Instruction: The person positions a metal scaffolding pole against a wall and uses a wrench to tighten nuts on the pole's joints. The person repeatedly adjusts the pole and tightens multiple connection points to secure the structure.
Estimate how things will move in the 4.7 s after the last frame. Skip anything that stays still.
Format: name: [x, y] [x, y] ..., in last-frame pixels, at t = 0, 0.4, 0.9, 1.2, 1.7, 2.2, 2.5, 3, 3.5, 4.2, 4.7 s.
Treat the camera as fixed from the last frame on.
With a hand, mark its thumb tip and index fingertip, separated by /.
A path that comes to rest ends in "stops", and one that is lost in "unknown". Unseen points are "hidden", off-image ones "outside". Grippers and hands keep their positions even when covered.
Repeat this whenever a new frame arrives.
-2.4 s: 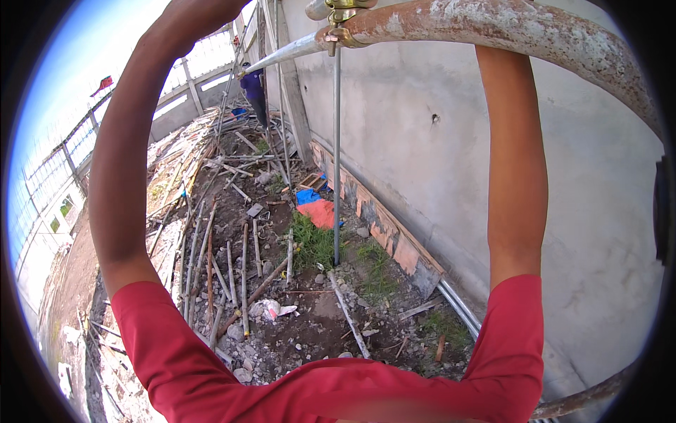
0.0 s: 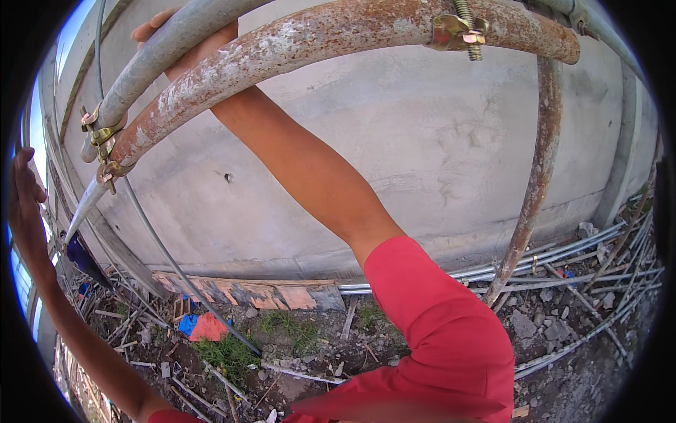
silver ring wrench: hidden [318, 208] [445, 91] [444, 66] [442, 61] [449, 65] [386, 59] [343, 77] [508, 77] [321, 63] [321, 84]
right hand: outside/[173, 17] [398, 164]/[379, 176] unknown

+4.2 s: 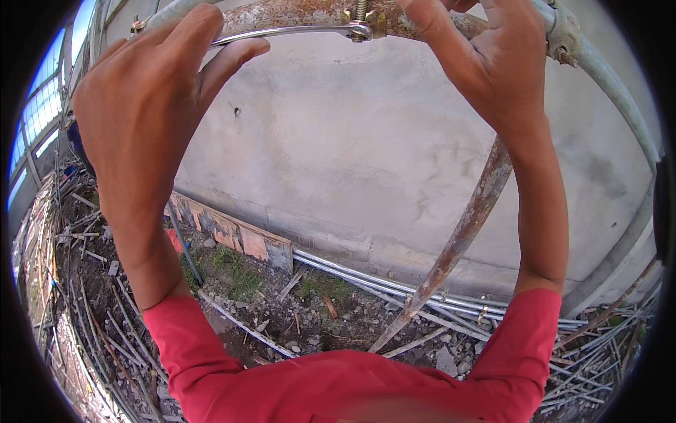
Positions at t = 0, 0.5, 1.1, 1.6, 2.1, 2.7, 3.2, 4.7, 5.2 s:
silver ring wrench: [264, 33] [283, 48] [284, 49] [353, 75] [425, 54] [264, 31] [321, 94] [273, 86] [416, 63]
left hand: [237, 58]/[209, 42] [264, 66]/[248, 68] [221, 89]/[211, 71] [345, 89]/[362, 106] [455, 84]/[469, 78] [218, 62]/[223, 32] [315, 111]/[319, 128] [260, 103]/[238, 102] [425, 90]/[460, 88]
right hand: outside [343, 111]/[354, 91] [390, 72]/outside [376, 55]/outside [388, 36]/[414, 0] [378, 56]/outside [373, 76]/[410, 3] [363, 97]/outside [382, 62]/outside

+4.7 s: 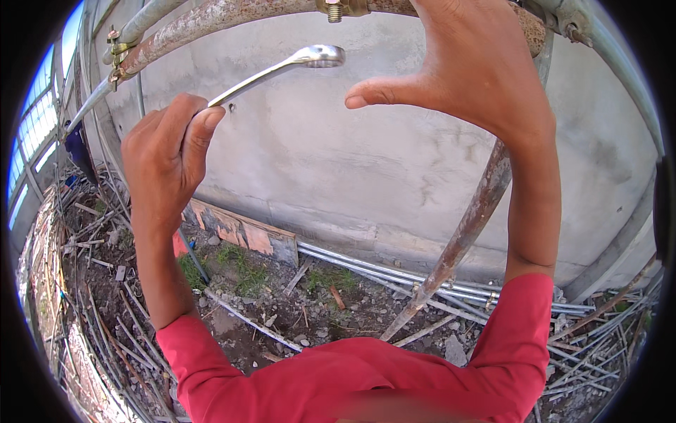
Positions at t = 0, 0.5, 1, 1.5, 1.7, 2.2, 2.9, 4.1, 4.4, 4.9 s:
silver ring wrench: [245, 84] [409, 44] [413, 34] [358, 26] [334, 25] [279, 28] [378, 73] [291, 24] [266, 69] [439, 83]
left hand: [231, 104]/[210, 105] [420, 73]/[460, 71] [458, 92]/[495, 71] [467, 71]/[486, 70] [465, 67]/[480, 76] [259, 55]/[230, 60] [366, 86]/[407, 119] [273, 50]/[253, 50] [264, 79]/[245, 86] [406, 84]/[472, 117]
right hand: [347, 87]/outside [367, 45]/outside [371, 34]/outside [380, 32]/outside [380, 28]/outside [365, 50]/outside [358, 55]/outside [376, 57]/outside [356, 83]/outside [371, 51]/outside

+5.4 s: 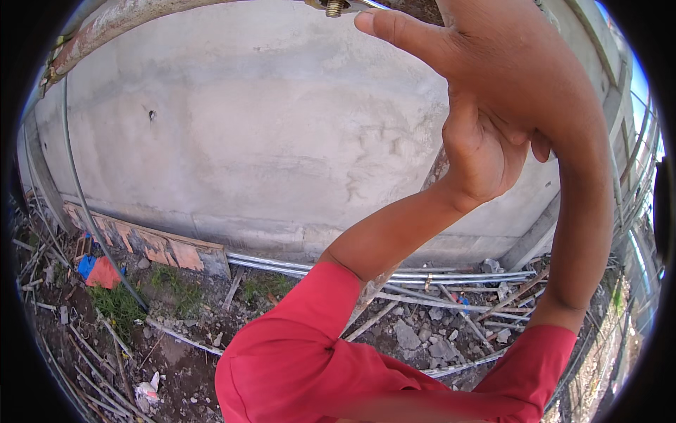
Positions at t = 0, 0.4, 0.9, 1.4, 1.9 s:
silver ring wrench: [375, 4] [347, 9] [320, 16] [300, 22] [305, 123]
left hand: [439, 62]/[524, 89] [465, 83]/[505, 74] [462, 89]/[482, 78] [282, 45]/[268, 51] [292, 131]/[303, 168]
right hand: [380, 27]/outside [369, 29]/outside [362, 20]/outside [348, 56]/outside [339, 161]/[339, 121]

